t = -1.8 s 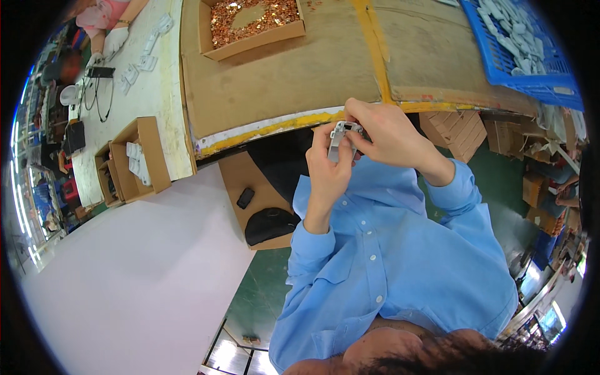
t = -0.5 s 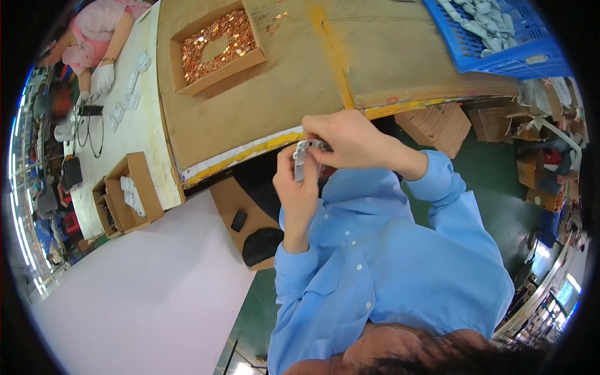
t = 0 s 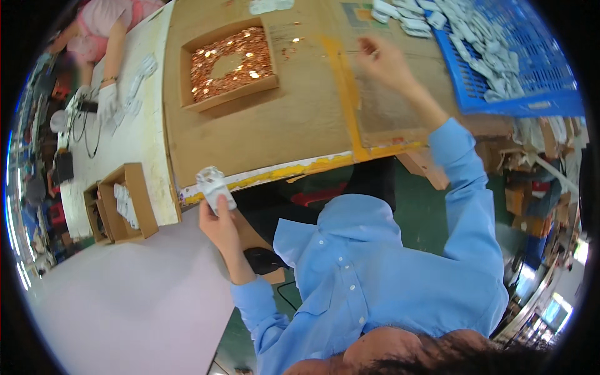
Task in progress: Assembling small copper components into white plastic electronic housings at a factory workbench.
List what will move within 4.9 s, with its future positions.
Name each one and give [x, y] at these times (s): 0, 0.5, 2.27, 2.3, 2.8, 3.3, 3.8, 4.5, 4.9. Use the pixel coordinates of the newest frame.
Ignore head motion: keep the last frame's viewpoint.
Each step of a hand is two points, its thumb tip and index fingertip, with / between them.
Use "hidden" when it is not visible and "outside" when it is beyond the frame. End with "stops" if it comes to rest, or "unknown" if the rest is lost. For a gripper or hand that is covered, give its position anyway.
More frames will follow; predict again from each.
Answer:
white plastic housing: [216, 189] [153, 140] [133, 113] stops
white plastic housing: [381, 16] [388, 12] [266, 199] [267, 200] [284, 204] [291, 206] [289, 205] stops
left hand: [222, 193]/[223, 194] [154, 142]/[152, 146] [269, 188]/[276, 188] [271, 189]/[278, 189] [290, 194]/[295, 194] [297, 195]/[303, 197] stops
right hand: [358, 54]/[359, 42] [391, 11]/[374, 1] [244, 57]/[249, 50] [245, 57]/[250, 51] [241, 60]/[249, 52] [243, 57]/[250, 51] [238, 54]/[248, 45] [236, 55]/[246, 50] [239, 57]/[242, 54]

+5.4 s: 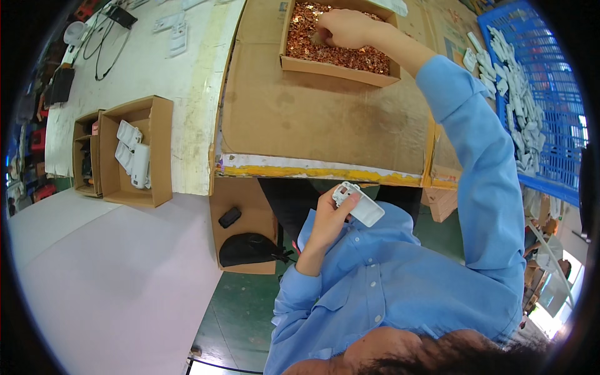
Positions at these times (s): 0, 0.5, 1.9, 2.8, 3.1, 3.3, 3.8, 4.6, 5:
white plastic housing: [359, 204] [351, 202] [393, 226] [392, 225] [389, 223] [388, 224] [385, 231] [386, 234] [383, 230]
left hand: [357, 194]/[359, 196] [346, 191]/[349, 190] [395, 213]/[398, 208] [392, 213]/[391, 207] [390, 213]/[388, 208] [387, 213]/[386, 208] [384, 220]/[384, 214] [388, 225]/[388, 217] [387, 225]/[391, 216]
right hand: [330, 39]/[325, 35] [326, 33]/[325, 29] [403, 220]/[411, 218] [401, 215]/[412, 202] [399, 213]/[407, 203] [398, 214]/[407, 204] [393, 222]/[402, 216] [395, 225]/[403, 212] [391, 223]/[397, 212]

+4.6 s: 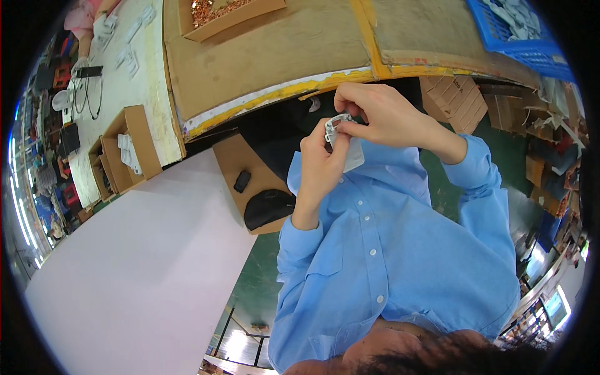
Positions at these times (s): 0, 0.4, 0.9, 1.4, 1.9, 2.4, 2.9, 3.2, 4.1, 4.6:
white plastic housing: [345, 142] [339, 138] [342, 134] [345, 135] [345, 135] [347, 138] [348, 138] [346, 136] [353, 133] [357, 134]
left hand: [346, 132]/[346, 124] [342, 131]/[347, 121] [345, 125]/[349, 119] [347, 128]/[352, 119] [346, 127]/[353, 120] [342, 128]/[353, 123] [343, 127]/[355, 124] [341, 125]/[352, 121] [353, 128]/[358, 123] [356, 131]/[362, 127]
right hand: [344, 126]/[350, 110] [341, 126]/[347, 113] [346, 123]/[349, 110] [349, 122]/[352, 112] [349, 121]/[351, 111] [349, 123]/[355, 114] [349, 124]/[358, 113] [350, 123]/[355, 112] [361, 124]/[362, 112] [363, 127]/[366, 116]

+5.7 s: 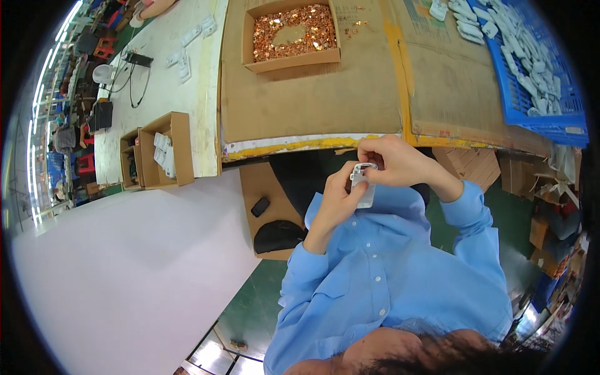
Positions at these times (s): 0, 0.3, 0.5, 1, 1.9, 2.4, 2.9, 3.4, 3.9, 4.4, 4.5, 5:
white plastic housing: [363, 184] [341, 158] [254, 118] [199, 86] [191, 78] stops
white plastic housing: [438, 9] [438, 9] [438, 9] [441, 11] [280, 169] [282, 168] [286, 165] [289, 162] [331, 156] [373, 183] [374, 187] [375, 194]
left hand: [365, 179]/[366, 171] [338, 164]/[334, 153] [247, 122]/[242, 122] [196, 91]/[194, 95] [287, 166]/[294, 159] [302, 166]/[311, 158] unknown
right hand: [369, 172]/[371, 163] [360, 148]/[360, 135] [400, 70]/[398, 61] [440, 22]/[443, 21] [313, 157]/[312, 145] [301, 32]/[304, 29] [301, 33]/[303, 30] [299, 27]/[304, 24] [347, 132]/[352, 126] [374, 165]/[381, 162] stops

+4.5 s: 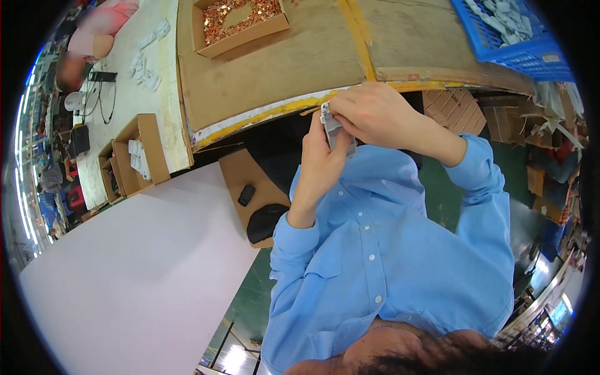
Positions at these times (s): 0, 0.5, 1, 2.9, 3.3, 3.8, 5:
white plastic housing: [337, 129] [337, 133] [342, 134] [342, 130] [339, 130] [337, 123] [158, 79]
left hand: [347, 128]/[341, 117] [340, 128]/[343, 121] [339, 125]/[347, 126] [343, 127]/[347, 126] [341, 128]/[345, 127] [339, 118]/[342, 119] [158, 86]/[150, 96]
right hand: [345, 119]/[348, 113] [340, 118]/[348, 108] [346, 120]/[352, 109] [351, 122]/[351, 109] [348, 123]/[349, 110] [343, 116]/[343, 104] outside

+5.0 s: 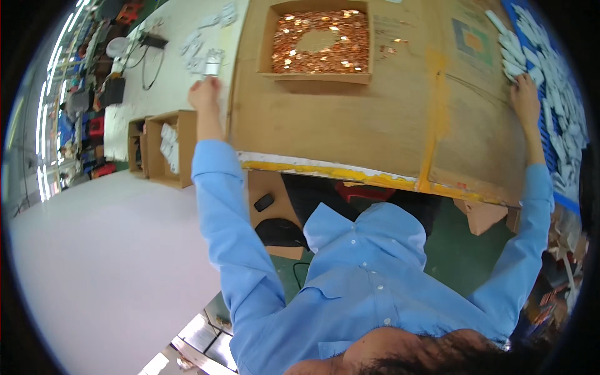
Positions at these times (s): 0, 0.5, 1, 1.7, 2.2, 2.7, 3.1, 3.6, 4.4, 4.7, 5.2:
white plastic housing: [213, 65] [221, 52] stops
white plastic housing: [513, 76] [492, 80] [303, 191] [322, 195] [319, 193] [363, 210] [385, 232] [383, 237] [376, 238] [375, 239] [375, 234]
left hand: [210, 73]/[199, 79] [302, 137]/[274, 109] [323, 204]/[307, 173] [332, 217]/[332, 182] [328, 214]/[325, 181] [360, 219]/[373, 197] [377, 237]/[393, 214] [379, 245]/[390, 221] [375, 230]/[384, 227] stops
right hand: [516, 83]/[517, 76] [490, 91]/[492, 82] [317, 118]/[316, 103] [322, 47]/[323, 43] [321, 43]/[322, 41] [396, 194]/[394, 192] [403, 239]/[402, 234] [389, 235]/[393, 230] [386, 234]/[393, 230] stops

